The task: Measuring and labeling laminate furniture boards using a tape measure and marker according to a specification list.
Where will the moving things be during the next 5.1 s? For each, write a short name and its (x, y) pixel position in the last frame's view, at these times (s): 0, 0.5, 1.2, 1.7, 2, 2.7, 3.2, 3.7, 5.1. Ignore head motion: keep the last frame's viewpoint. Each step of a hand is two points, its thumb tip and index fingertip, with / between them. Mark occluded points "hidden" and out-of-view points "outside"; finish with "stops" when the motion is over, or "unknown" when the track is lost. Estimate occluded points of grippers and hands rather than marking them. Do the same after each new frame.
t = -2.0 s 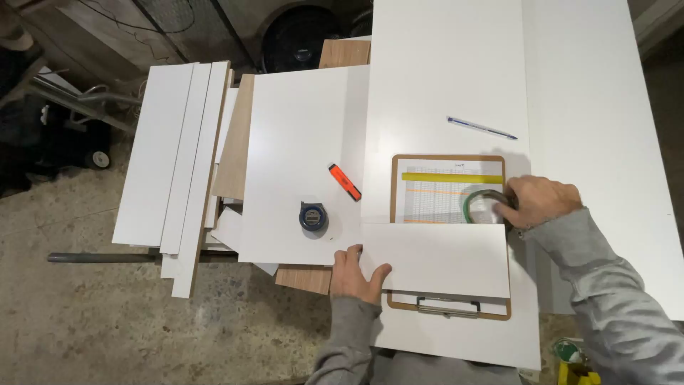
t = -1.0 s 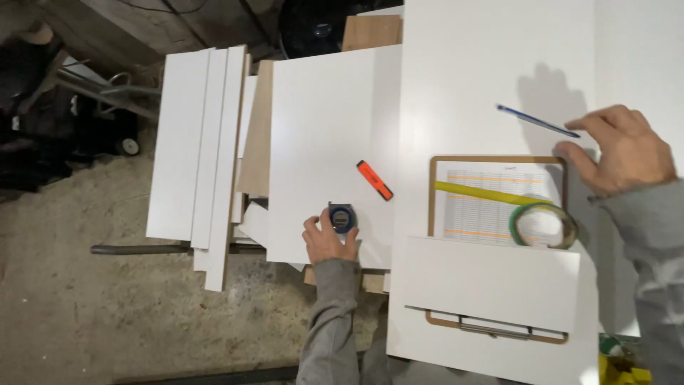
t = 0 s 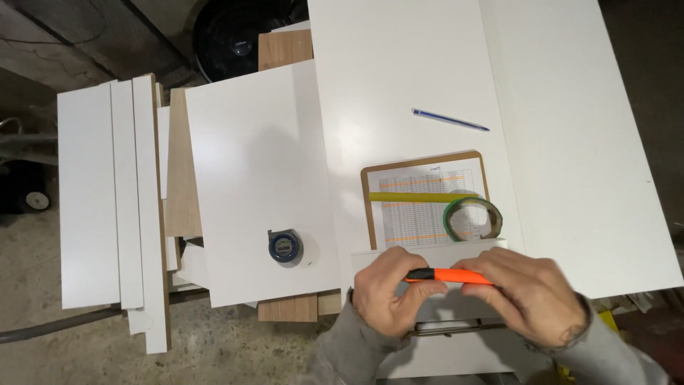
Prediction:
green tape roll: (472, 220) (472, 220) (561, 183) (566, 193) stops
orange highlighter: (449, 276) (519, 191) (576, 183) (491, 172) (493, 170) (495, 171) stops
left hand: (446, 286)/(424, 274) (403, 220)/(399, 215) (405, 207)/(409, 200) (407, 202)/(409, 194) (408, 201)/(410, 193) (407, 204)/(407, 193) (408, 213)/(409, 195) stops
right hand: (463, 290)/(460, 259) (508, 205)/(516, 193) (550, 187)/(569, 185) (468, 187)/(484, 179) stops

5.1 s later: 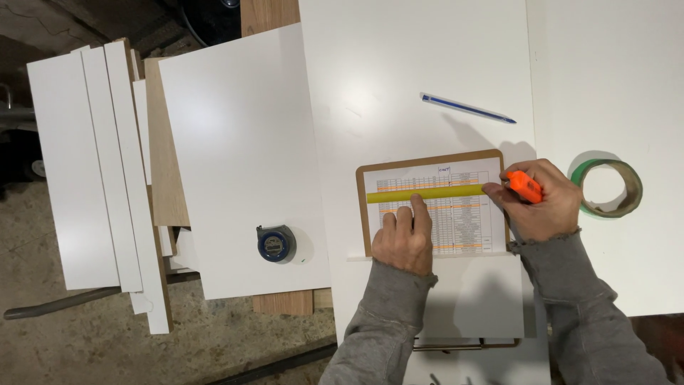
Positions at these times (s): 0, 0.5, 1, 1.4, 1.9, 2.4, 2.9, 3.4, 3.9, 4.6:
orange highlighter: (523, 185) (476, 172) (416, 160) (403, 157) (391, 155) (395, 153) (391, 157) (391, 158) (392, 162) (401, 165)
left hand: (411, 216)/(412, 196) (412, 218)/(413, 198) (407, 222)/(410, 199) (406, 224)/(409, 201) (408, 223)/(410, 211) (406, 217)/(409, 201) (408, 218)/(413, 216) (412, 219)/(417, 224) (411, 221)/(415, 224) (406, 214)/(411, 217)
right hand: (488, 189)/(506, 179) (489, 165)/(487, 168) (411, 158)/(413, 161) (388, 152)/(396, 159) (378, 151)/(391, 158) (380, 147)/(390, 156) (376, 152)/(389, 158) (374, 156)/(390, 159) (375, 161)/(393, 164) (382, 164)/(399, 164)

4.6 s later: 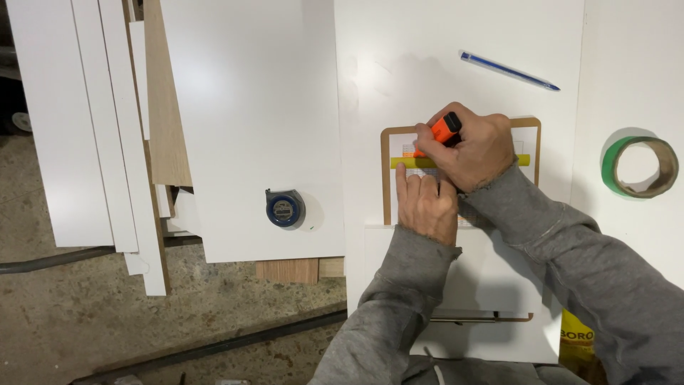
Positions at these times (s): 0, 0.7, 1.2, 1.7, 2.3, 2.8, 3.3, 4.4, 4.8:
orange highlighter: (440, 132) (467, 131) (495, 128) (518, 128) (543, 130) (557, 132) (590, 142) outside outside
yellow ruler strip: (460, 161) (454, 160) (456, 159) (456, 159) (456, 161) (457, 162) (458, 162) (491, 226) (491, 226)
left hand: (435, 187)/(440, 190) (437, 180)/(440, 163) (438, 181)/(439, 161) (436, 183)/(439, 162) (435, 184)/(437, 164) (437, 181)/(437, 164) (443, 181)/(440, 164) (452, 351)/(480, 330) outside
right hand: (419, 129)/(437, 131) (444, 125)/(463, 129) (472, 121)/(489, 127) (493, 120)/(509, 128) (520, 121)/(536, 134) (532, 124)/(548, 138) (570, 126)/(571, 131) outside/(559, 368) outside/(509, 380)

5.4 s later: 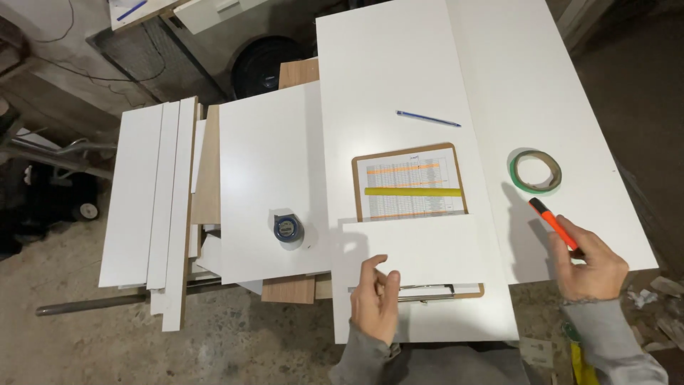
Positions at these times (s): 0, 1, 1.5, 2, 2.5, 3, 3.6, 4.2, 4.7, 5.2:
orange highlighter: (555, 225) (531, 215) (523, 200) stops
blue tape measure: (286, 228) (286, 228) (286, 228) (286, 228) (343, 283) (457, 334) (527, 251) (517, 228) stops
left hand: (394, 272)/(385, 258) (333, 280)/(324, 268) (295, 277)/(279, 264) (307, 244)/(281, 211) (361, 304)/(339, 258) (431, 366)/(416, 307) (355, 252)/(346, 235) (349, 227)/(343, 218) (348, 221)/(347, 217) (346, 220)/(344, 216)
right hand: (553, 236)/(560, 216) (522, 231)/(535, 215) (536, 215)/(570, 183) (562, 230)/(559, 229) (402, 345)/(409, 276) (438, 361)/(445, 299) (513, 263)/(509, 234) (501, 241)/(502, 217) stops

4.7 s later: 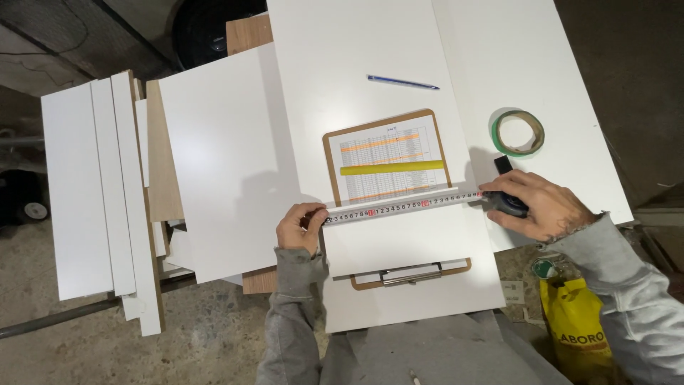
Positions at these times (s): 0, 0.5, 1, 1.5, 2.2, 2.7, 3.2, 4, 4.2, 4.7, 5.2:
blue tape measure: (506, 202) (508, 204) (508, 204) (508, 203) (507, 204) (517, 215) (534, 348) (501, 367) (491, 368) (482, 369) (479, 367)
left hand: (324, 213)/(322, 208) (322, 211)/(320, 207) (321, 208)/(319, 205) (320, 207)/(318, 202) (319, 206)/(318, 203) (324, 208)/(317, 199) (413, 180)/(415, 168) (459, 168)/(460, 163) (458, 166)/(458, 162) stops
right hand: (489, 217)/(487, 190) (490, 219)/(486, 190) (490, 220)/(486, 189) (490, 220)/(483, 186) (490, 221)/(484, 188) (493, 230)/(493, 202) (513, 338)/(516, 330) (472, 347)/(494, 348) (459, 346)/(488, 347) (450, 346)/(481, 347) (446, 347)/(483, 349)

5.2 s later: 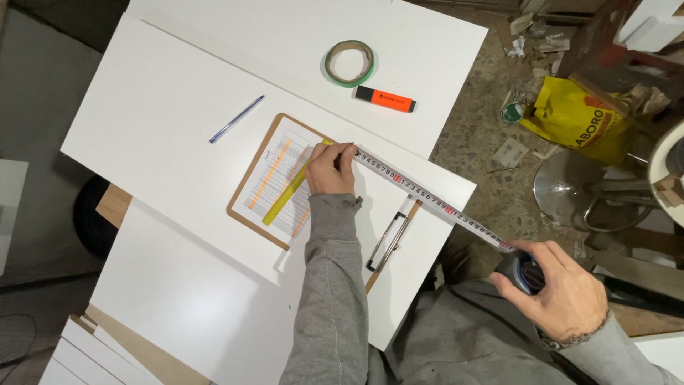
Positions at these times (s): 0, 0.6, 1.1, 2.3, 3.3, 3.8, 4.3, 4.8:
yellow ruler strip: (295, 183) (295, 183) (295, 183) (295, 183) (295, 183) (308, 219) (310, 220) (305, 222)
blue tape measure: (522, 272) (517, 248) (407, 245) (383, 219) (231, 112) (242, 128) stops
small white laminate board: (367, 209) (367, 209) (384, 248) (377, 241) (175, 184) (192, 185) stops
left hand: (353, 148)/(351, 145) (324, 227)/(307, 220) (351, 296)/(331, 300) (400, 297)/(329, 274) (214, 211)/(155, 223) (250, 247)/(239, 243) (319, 260)/(296, 253) (317, 258)/(292, 255)
right hand: (489, 278)/(515, 248) (511, 254)/(501, 199) (407, 246)/(365, 224) (375, 187)/(342, 160) (249, 130)/(215, 102) (336, 185)/(324, 173) (352, 181)/(335, 176) (336, 180)/(324, 173)

